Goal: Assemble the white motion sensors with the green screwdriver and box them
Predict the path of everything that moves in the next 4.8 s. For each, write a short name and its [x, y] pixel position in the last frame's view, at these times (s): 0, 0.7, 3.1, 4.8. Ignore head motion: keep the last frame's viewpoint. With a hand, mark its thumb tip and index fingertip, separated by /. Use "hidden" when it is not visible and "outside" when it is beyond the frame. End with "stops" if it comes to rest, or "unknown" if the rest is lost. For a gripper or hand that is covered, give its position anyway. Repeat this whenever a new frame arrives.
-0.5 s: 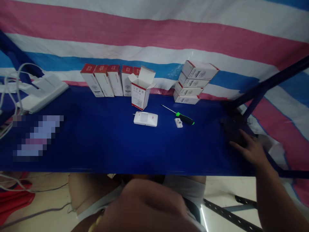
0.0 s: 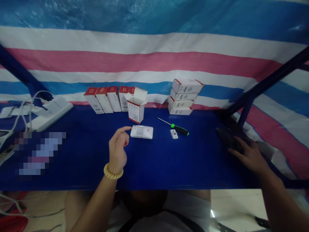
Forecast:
left hand: [121, 133]/[131, 129] [126, 127]/[126, 133] [131, 123]/[129, 127] [132, 124]/[129, 127]

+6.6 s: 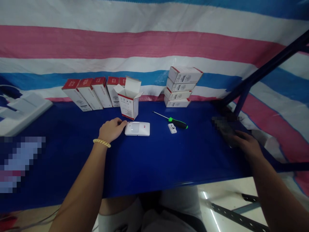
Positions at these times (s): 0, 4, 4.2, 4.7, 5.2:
left hand: [126, 121]/[123, 125] [127, 119]/[124, 125] [127, 121]/[124, 126] [128, 119]/[124, 122] [134, 119]/[130, 123]

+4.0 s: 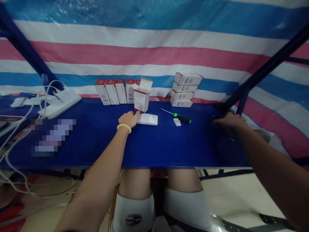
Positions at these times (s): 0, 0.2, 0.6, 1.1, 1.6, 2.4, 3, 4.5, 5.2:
white motion sensor: [148, 119] [148, 119] [145, 119] [150, 119] [154, 114] [176, 110] [179, 109] hidden hidden
red and white sensor box: [141, 99] [141, 99] [141, 99] [141, 99] [141, 98] [147, 103] [151, 107] [145, 105] [148, 106]
small white mounting bracket: [177, 122] [177, 122] [177, 122] [177, 122] [177, 122] [177, 122] [177, 122] [177, 122] [168, 120]
left hand: [139, 110]/[135, 117] [139, 111]/[136, 117] [139, 111]/[135, 115] [145, 110]/[140, 116] [147, 105]/[146, 111] unknown

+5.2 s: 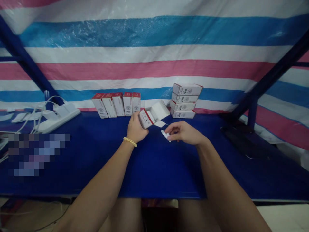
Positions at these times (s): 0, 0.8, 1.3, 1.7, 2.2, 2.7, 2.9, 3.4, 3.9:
red and white sensor box: [146, 119] [156, 120] [157, 127] [158, 128] stops
small white mounting bracket: [166, 135] [167, 118] hidden hidden hidden hidden hidden hidden hidden
left hand: [145, 128]/[142, 112] [156, 130]/[151, 114] [160, 125]/[149, 120] [161, 126]/[154, 115] [160, 125]/[155, 117] [151, 114]/[148, 118] [152, 117]/[145, 111] [153, 118]/[155, 115] [152, 119]/[155, 117]
right hand: [167, 138]/[165, 134] [169, 117]/[169, 115] [166, 118]/[170, 108] [163, 121]/[160, 115] [163, 122]/[162, 117] [167, 119]/[165, 123] [168, 116]/[167, 120] [168, 117]/[165, 114] [167, 118]/[163, 117]

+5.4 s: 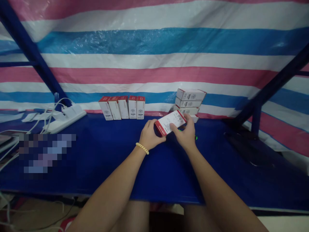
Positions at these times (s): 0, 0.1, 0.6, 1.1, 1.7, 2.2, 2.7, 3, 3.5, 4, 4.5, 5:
red and white sensor box: [170, 122] [169, 123] [195, 123] [189, 122] stops
red and white sensor box: [141, 108] [141, 108] [141, 108] [141, 108] [141, 108] [143, 107] [167, 129] [161, 131] [161, 133] [157, 131] stops
left hand: [163, 135]/[158, 122] [165, 135]/[157, 118] [158, 130]/[154, 120] [159, 135]/[157, 126] [155, 121]/[145, 111] [146, 112]/[140, 105] [168, 138]/[167, 123] [164, 139]/[163, 119] [165, 139]/[166, 125] [165, 140]/[167, 127] [164, 139]/[165, 123] [162, 140]/[164, 118]
right hand: [170, 126]/[181, 114] [162, 135]/[174, 115] [185, 125]/[203, 121] [185, 126]/[194, 120] [174, 126]/[174, 122] [174, 126]/[174, 124] [166, 129]/[167, 122] [165, 137]/[165, 122] [172, 138]/[167, 124] [184, 137]/[166, 122] [175, 129]/[172, 119] [164, 128]/[163, 120]

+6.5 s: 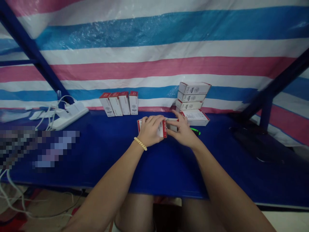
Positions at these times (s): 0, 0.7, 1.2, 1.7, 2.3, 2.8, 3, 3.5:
red and white sensor box: [154, 128] [142, 114] [143, 115] [150, 119] [155, 126] [151, 122] [149, 120] [127, 106]
small white mounting bracket: hidden [174, 120] [167, 130] [168, 129] [168, 129] [168, 129] [168, 129] hidden
white motion sensor in clear bag: hidden hidden hidden hidden hidden [168, 117] [174, 114] [175, 120]
left hand: [165, 134]/[166, 118] [152, 117]/[136, 103] [155, 123]/[141, 105] [160, 125]/[151, 107] [162, 132]/[167, 117] [161, 127]/[159, 111] [157, 124]/[152, 109] [137, 110]/[118, 104]
right hand: [165, 131]/[164, 124] [170, 123]/[175, 123] [163, 128]/[166, 126] [169, 122]/[167, 118] [171, 130]/[166, 129] [178, 115]/[180, 118] [189, 110]/[189, 113] [188, 112]/[186, 111]

